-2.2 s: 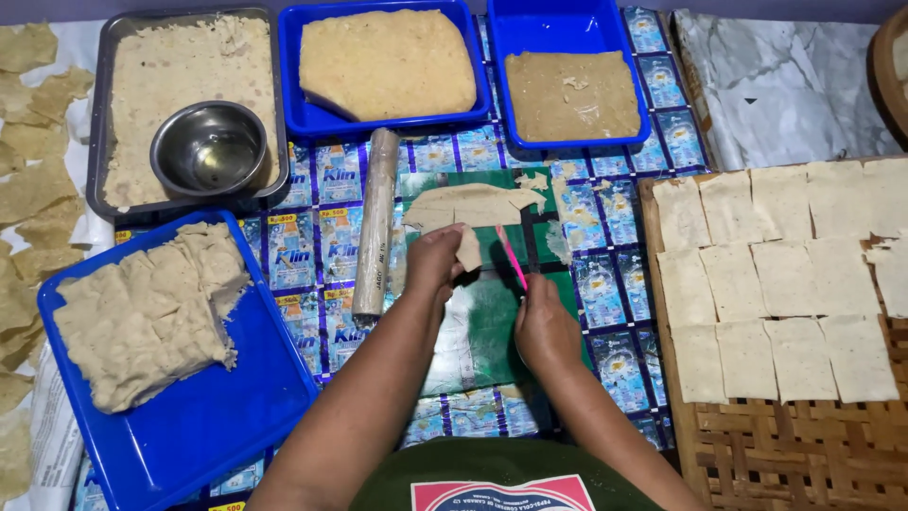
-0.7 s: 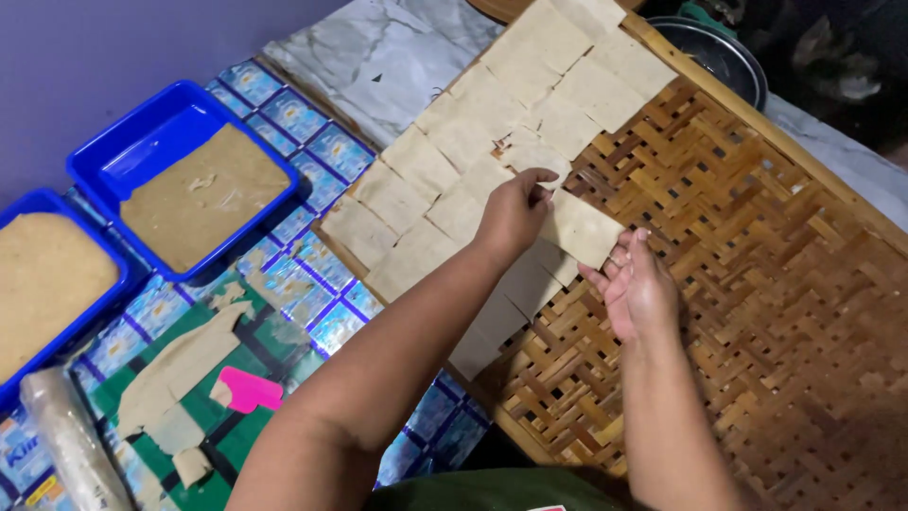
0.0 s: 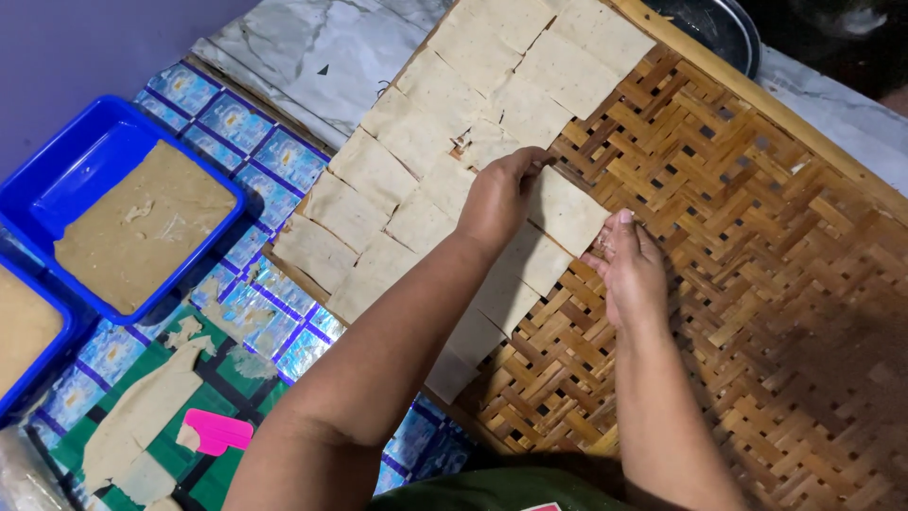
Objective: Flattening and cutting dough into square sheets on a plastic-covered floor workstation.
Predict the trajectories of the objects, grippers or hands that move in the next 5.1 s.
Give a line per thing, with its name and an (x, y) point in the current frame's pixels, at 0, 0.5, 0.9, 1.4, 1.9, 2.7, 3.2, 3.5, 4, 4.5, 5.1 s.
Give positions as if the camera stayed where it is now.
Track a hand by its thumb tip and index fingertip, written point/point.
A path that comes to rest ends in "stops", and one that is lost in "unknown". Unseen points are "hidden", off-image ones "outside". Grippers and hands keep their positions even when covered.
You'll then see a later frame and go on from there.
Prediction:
pink plastic spatula: (238, 436) (238, 436) (238, 436) (238, 436) (238, 436) (238, 436) (238, 436) (238, 436) (254, 454) (296, 436) outside
rectangular dough sheet: (567, 212) (567, 216) (566, 216) (546, 214) (545, 217) (575, 220) (577, 215) (560, 235) stops
small dough scrap: (165, 505) (165, 505) (165, 505) (165, 505) (165, 505) (165, 505) (165, 505) (165, 505) (165, 505) (165, 505) outside
left hand: (531, 182)/(549, 157) (530, 185)/(538, 158) (527, 184)/(533, 160) (518, 185)/(524, 159) (483, 185)/(484, 160) outside/(242, 491) outside outside outside outside outside
right hand: (637, 214)/(614, 224) (636, 217)/(611, 225) (646, 220)/(617, 218) (561, 195)/(543, 183) (558, 186)/(544, 180) (627, 221)/(622, 216) (631, 215)/(630, 214) (660, 223)/(657, 200) (296, 462)/(273, 447) (330, 446)/(320, 428) (258, 509)/(233, 506)

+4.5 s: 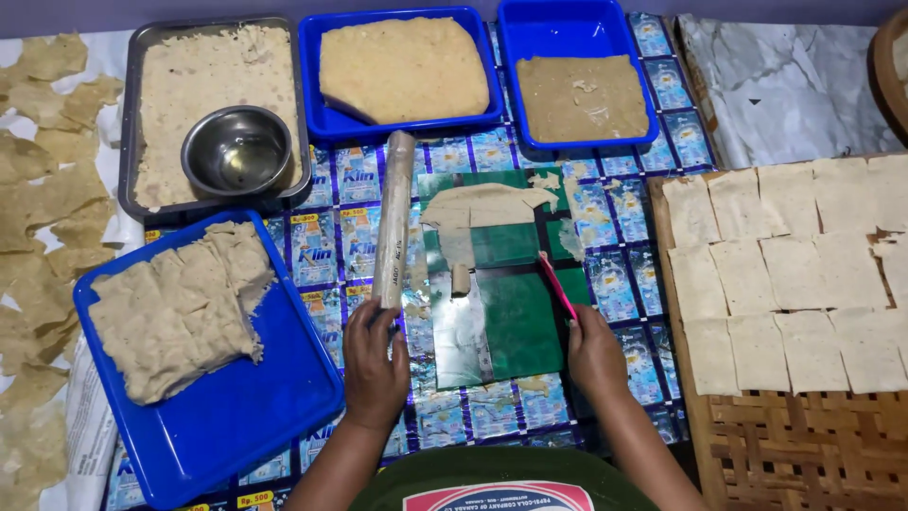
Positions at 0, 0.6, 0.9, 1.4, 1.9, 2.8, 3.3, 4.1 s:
pink plastic spatula: (565, 298) (479, 303) (543, 247) (508, 242) (522, 234) (481, 361) stops
plastic-wrapped rolling pin: (393, 223) (393, 223) (393, 223) (393, 223) (393, 223) (495, 220) (470, 214) (491, 229)
irregular flattened dough: (485, 204) (485, 204) (485, 204) (485, 204) (473, 206) (496, 175) stops
small dough scrap: (460, 280) (454, 277) (466, 252) (465, 233) hidden hidden hidden hidden
left hand: (397, 334)/(398, 310) (404, 311)/(379, 283) (402, 310)/(380, 282) (405, 312)/(381, 283) (406, 310)/(381, 281) (467, 231)/(478, 197) (448, 180)/(433, 192) (445, 202)/(433, 172)
right hand: (574, 326)/(570, 309) (500, 318)/(487, 301) (552, 265)/(549, 252) (522, 254)/(518, 247) (542, 247)/(526, 225) (527, 201)/(538, 191) (500, 176)/(508, 184) (542, 186)/(538, 170)

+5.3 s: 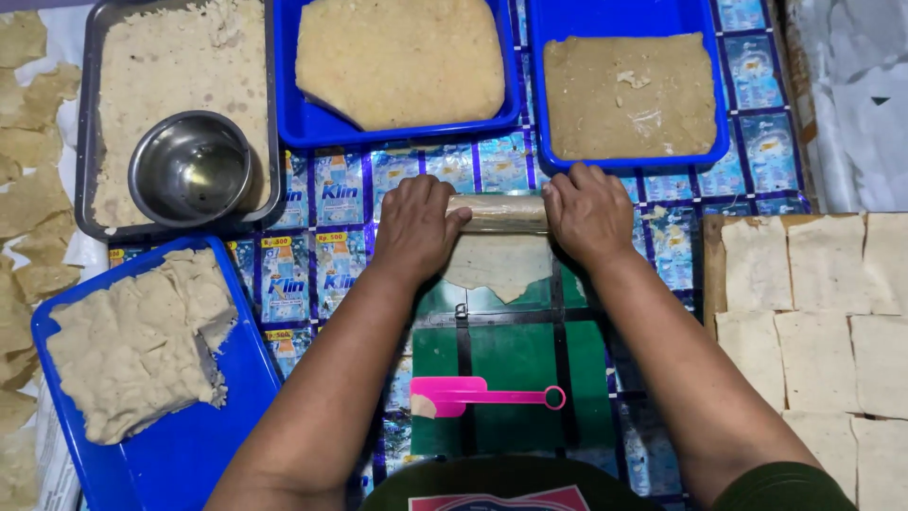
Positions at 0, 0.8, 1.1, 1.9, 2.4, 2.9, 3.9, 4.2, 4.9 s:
plastic-wrapped rolling pin: (502, 214) (509, 267) (508, 268) (501, 309) (501, 344) (484, 330) (481, 342) (476, 300) (480, 306)
left hand: (471, 212)/(450, 198) (470, 259)/(449, 251) (447, 229)/(439, 179) (450, 297)/(437, 260) (466, 368)/(460, 326) (466, 303)/(466, 270) (469, 357)/(459, 303) (441, 317)/(435, 279) (434, 292)/(420, 261)
right hand: (543, 190)/(561, 197) (547, 235)/(570, 235) (550, 215)/(551, 165) (541, 279)/(539, 237) (549, 372)/(542, 327) (488, 355)/(536, 309) (510, 391)/(508, 337) (533, 322)/(506, 278) (514, 290)/(532, 245)

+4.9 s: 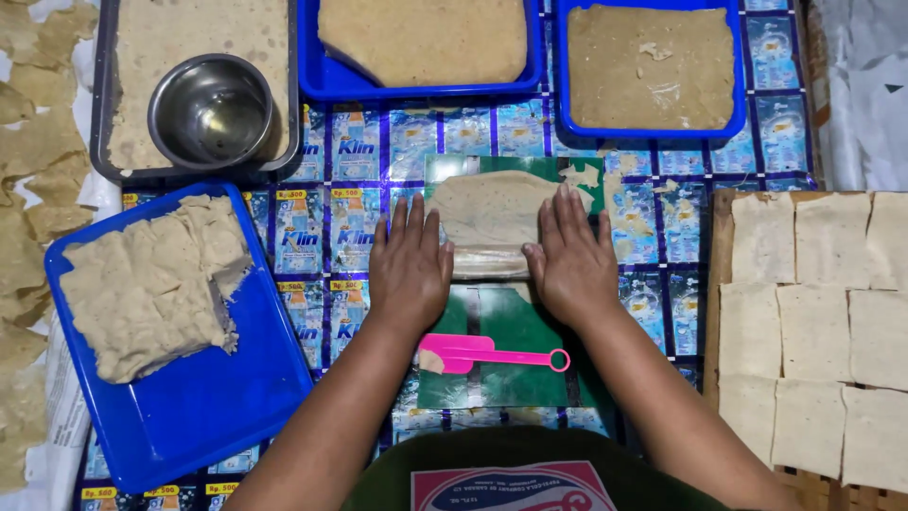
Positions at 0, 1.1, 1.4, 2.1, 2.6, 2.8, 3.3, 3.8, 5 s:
pink plastic spatula: (492, 356) (492, 356) (488, 357) (565, 320) (576, 296) (572, 286) (572, 220) (664, 231) (605, 195)
plastic-wrapped rolling pin: (490, 263) (490, 258) (481, 291) (383, 239) (382, 236) (383, 234) (382, 227) stops
left hand: (449, 242)/(435, 212) (461, 237)/(436, 189) (429, 316)/(423, 284) (392, 305)/(367, 269) (393, 303)/(368, 268) (391, 301)/(368, 267) stops
right hand: (526, 245)/(545, 203) (521, 235)/(532, 189) (492, 388)/(495, 360) (563, 350)/(576, 340) (569, 328)/(582, 322) (568, 313)/(578, 307) (567, 239)/(580, 227) (650, 247)/(654, 239) (596, 207)/(597, 214)

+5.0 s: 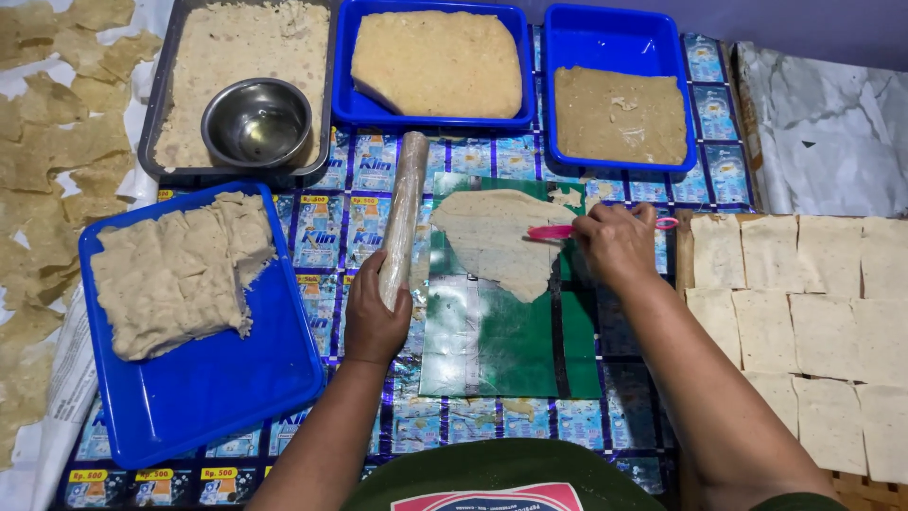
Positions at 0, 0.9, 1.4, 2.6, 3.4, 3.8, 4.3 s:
pink plastic spatula: (585, 230) (509, 330) (490, 305) (628, 276) (529, 265) (623, 327) (615, 239)
right hand: (580, 230)/(581, 236) (500, 326)/(513, 321) (482, 298)/(494, 296) (623, 285)/(622, 283) (511, 278)/(517, 270) (600, 327)/(588, 307) (601, 232)/(592, 236)

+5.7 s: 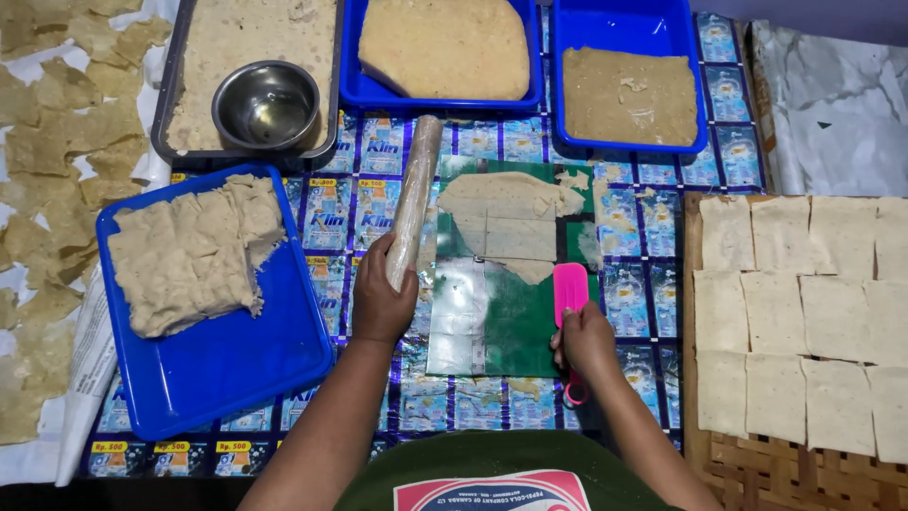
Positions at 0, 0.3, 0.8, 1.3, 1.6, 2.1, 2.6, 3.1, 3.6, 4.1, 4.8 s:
pink plastic spatula: (572, 324) (525, 314) (536, 312) (535, 334) (489, 308) (479, 308) (584, 303) (577, 283) (538, 275) (531, 277) (577, 287)
small dough scrap: (529, 270) (529, 275) (519, 277) (516, 276) (482, 272) (457, 271) (457, 273) (457, 273) (457, 273) hidden hidden
left hand: (409, 269)/(395, 237) (410, 273)/(396, 241) (414, 278)/(399, 244) (416, 275)/(399, 241) (414, 275)/(399, 242) (414, 275)/(398, 241) (418, 273)/(397, 237) (420, 276)/(422, 246) (504, 235)/(523, 250) (509, 225)/(521, 247) (519, 244)/(521, 241)
right hand: (570, 312)/(566, 320) (521, 322)/(530, 319) (531, 312)/(537, 313) (533, 322)/(530, 324) (487, 321)/(494, 316) (479, 323)/(484, 317) (583, 298)/(582, 310) (559, 278)/(564, 291) (535, 291)/(543, 290) (529, 296)/(537, 290) (555, 317)/(565, 303)

